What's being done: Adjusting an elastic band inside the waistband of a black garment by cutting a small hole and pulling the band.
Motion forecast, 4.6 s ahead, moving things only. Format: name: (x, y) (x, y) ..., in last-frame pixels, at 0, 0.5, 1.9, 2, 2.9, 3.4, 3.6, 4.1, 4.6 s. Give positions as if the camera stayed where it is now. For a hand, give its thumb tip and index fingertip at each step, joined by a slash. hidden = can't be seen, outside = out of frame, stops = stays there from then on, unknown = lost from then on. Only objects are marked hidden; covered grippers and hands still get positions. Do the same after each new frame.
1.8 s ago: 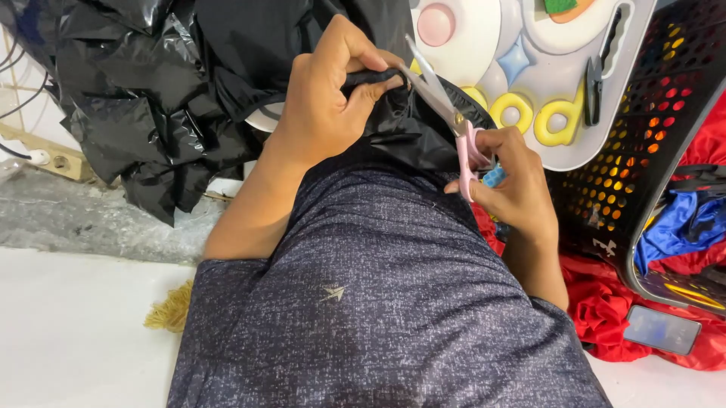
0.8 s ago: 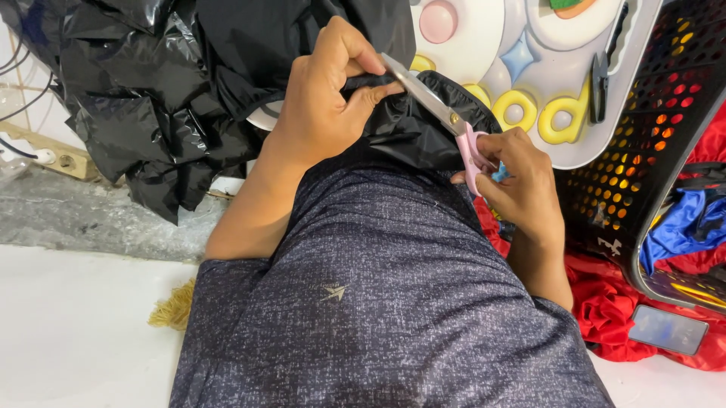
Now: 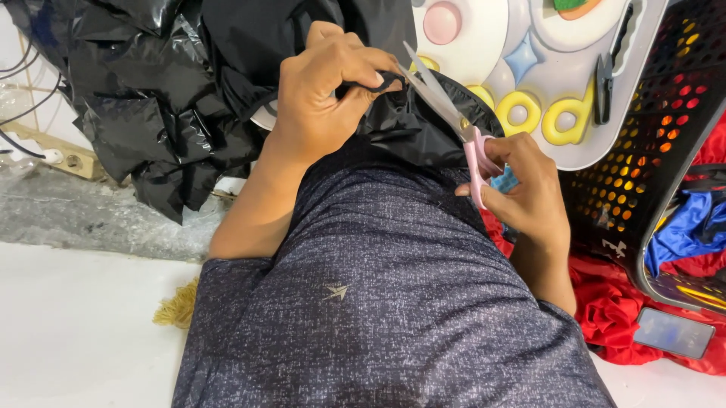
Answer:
black garment: (335, 62) (333, 64) (395, 65) (387, 66) (355, 56) (354, 52) (355, 56) (362, 60) (369, 62)
pink-handled scissors: (465, 125) (459, 127) (546, 85) (544, 82) (552, 74) stops
left hand: (378, 66)/(370, 86) (385, 68)/(376, 96) (373, 71)/(380, 60) (375, 71)/(383, 64) (390, 100)/(417, 86) (413, 82)/(419, 89) (413, 86)/(416, 100) (399, 93)/(408, 104) (438, 124)/(437, 97)
right hand: (458, 188)/(487, 161) (459, 183)/(487, 162) (555, 134)/(562, 125) (553, 131)/(560, 135) (427, 98)/(435, 92) (454, 95)/(455, 108) (446, 137)/(449, 110) (465, 106)/(468, 112) (458, 115)/(473, 126)

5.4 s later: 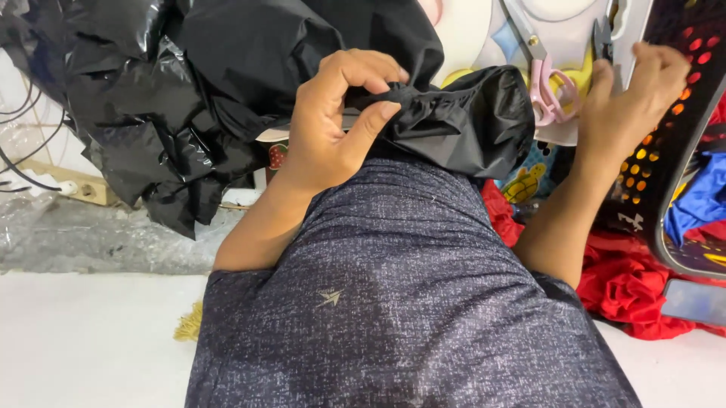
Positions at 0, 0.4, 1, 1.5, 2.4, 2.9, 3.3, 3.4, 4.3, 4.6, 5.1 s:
black garment: (352, 62) (342, 65) (343, 62) (338, 64) (337, 65) stops
black thread snips: (602, 45) (603, 53) (483, 116) (436, 111) (433, 112) (438, 114) (463, 106) (457, 107) (435, 112) stops
left hand: (393, 100)/(384, 94) (392, 102)/(371, 100) (401, 96)/(396, 91) (402, 107)/(398, 96) (401, 107)/(399, 98) (399, 107)/(398, 95) (397, 105)/(395, 94) (397, 106)/(394, 93) (398, 109)/(396, 97) (398, 110)/(399, 100) (400, 110)/(396, 103)
right hand: (606, 62)/(632, 51) (604, 74)/(617, 54) (469, 134)/(486, 102) (426, 130)/(445, 102) (423, 130)/(446, 101) (430, 133)/(450, 101) (454, 124)/(474, 100) (452, 125)/(474, 99) (429, 128)/(446, 107) (428, 135)/(446, 102) (425, 132)/(443, 109)

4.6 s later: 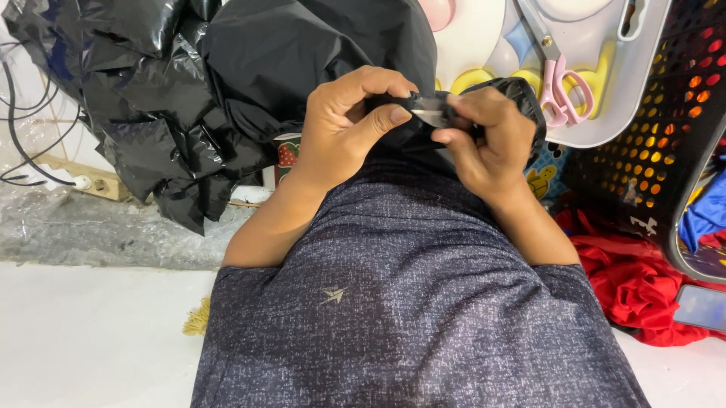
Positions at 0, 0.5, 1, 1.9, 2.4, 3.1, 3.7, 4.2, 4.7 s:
black garment: (349, 66) (346, 67) (377, 54) (370, 63) (356, 63) (352, 70) (349, 68) stops
black thread snips: (447, 116) (445, 116) (581, 76) (599, 64) (593, 73) stops
left hand: (410, 109)/(410, 99) (411, 109)/(408, 102) (413, 90)/(423, 79) (415, 79)/(416, 78) (408, 94)/(416, 95) (411, 97)/(415, 103) (390, 95)/(399, 100) (383, 110)/(397, 99) (394, 108)/(400, 103)
right hand: (438, 135)/(458, 102) (435, 132)/(454, 109) (550, 84)/(575, 55) (600, 65)/(624, 60) (427, 99)/(432, 85) (426, 96)/(424, 88) (438, 92)/(430, 84) (429, 94)/(421, 86) (426, 97)/(415, 87)

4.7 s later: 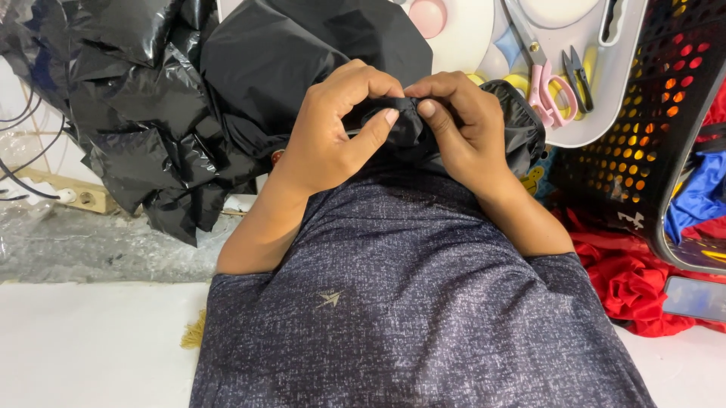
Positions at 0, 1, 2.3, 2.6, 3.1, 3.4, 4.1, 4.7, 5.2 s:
black garment: (346, 74) (364, 82) (351, 82) (348, 84) (337, 82) (335, 83) (335, 87) (352, 81) (355, 83)
pink-handled scissors: (537, 53) (537, 53) (580, 72) (550, 91) (460, 105) (459, 104) (504, 81) (539, 52) (533, 45)
left hand: (395, 112)/(401, 107) (391, 79)/(398, 81) (398, 76)/(404, 72) (399, 77)/(405, 78) (395, 87)/(402, 67) (395, 89)/(399, 71) (391, 89)/(398, 91) (391, 95)/(383, 104) (377, 94)/(392, 98)
right hand: (424, 101)/(413, 92) (576, 60)/(572, 58) (578, 114)/(569, 94) (500, 143)/(527, 112) (451, 160)/(488, 130) (457, 152)/(488, 129) (474, 142)/(511, 117) (549, 112)/(561, 96) (547, 102)/(556, 75)

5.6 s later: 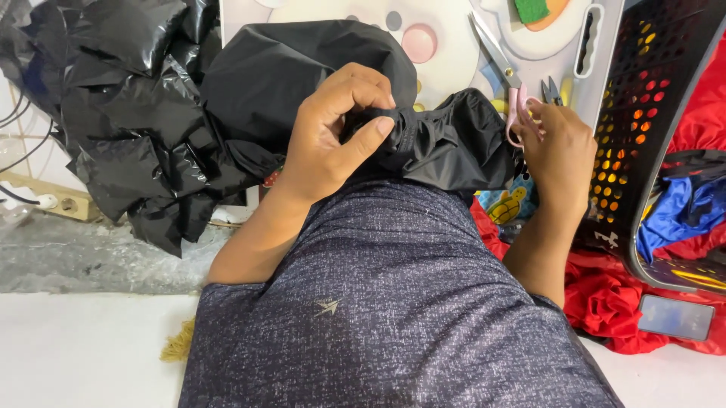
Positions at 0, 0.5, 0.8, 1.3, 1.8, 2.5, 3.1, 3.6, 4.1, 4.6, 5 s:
pink-handled scissors: (510, 77) (511, 76) (511, 76) (511, 76) (511, 76) (511, 76) (511, 76) (511, 76) (514, 77) (530, 74) (489, 126)
left hand: (391, 119)/(388, 116) (386, 122)/(387, 120) (389, 127)/(387, 119) (387, 128)/(386, 116) (399, 133)/(397, 125) (392, 125)/(395, 118) (386, 117)/(375, 118) (385, 104)/(368, 102) (391, 100)/(376, 98) (388, 96)/(371, 91) (390, 102)/(380, 97)
right hand: (518, 124)/(531, 106) (463, 137)/(466, 112) (406, 162)/(428, 122) (439, 129)/(427, 119) (386, 163)/(434, 127) (452, 109)/(440, 106) (407, 157)/(396, 140) (486, 104)/(480, 94) (525, 128)/(537, 113) (538, 132)/(543, 126) (468, 193)/(482, 162)

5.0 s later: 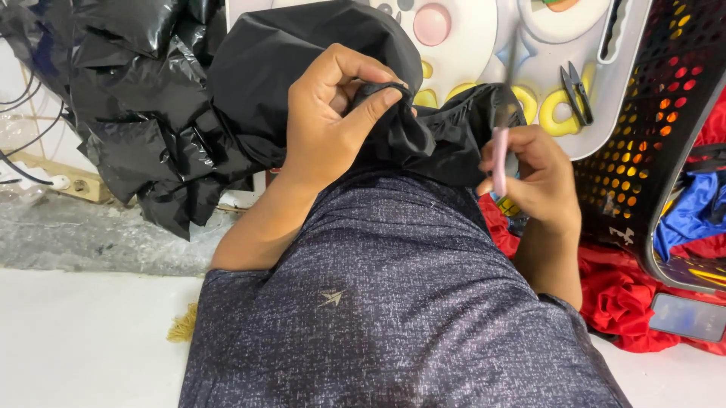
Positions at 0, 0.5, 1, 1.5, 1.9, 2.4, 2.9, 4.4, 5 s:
black garment: (352, 85) (343, 86) (342, 86) (342, 86) (343, 87) (342, 87) (343, 88) (371, 84) (366, 89)
pink-handled scissors: (503, 116) (454, 126) (457, 125) (459, 124) (456, 121) (461, 127) (453, 124) (518, 42) (504, 37)
left hand: (397, 89)/(386, 83) (396, 91)/(383, 83) (395, 95)/(373, 85) (399, 96)/(373, 85) (394, 95)/(367, 88) (393, 95)/(366, 87) (394, 95)/(369, 85) (411, 108)/(401, 103) (404, 112)/(390, 130)
right hand: (477, 186)/(493, 154) (452, 195)/(479, 151) (456, 191)/(483, 149) (459, 178)/(486, 150) (456, 168)/(479, 152) (453, 189)/(483, 149) (452, 179)/(483, 155) (537, 95)/(539, 81) (517, 81)/(527, 70)

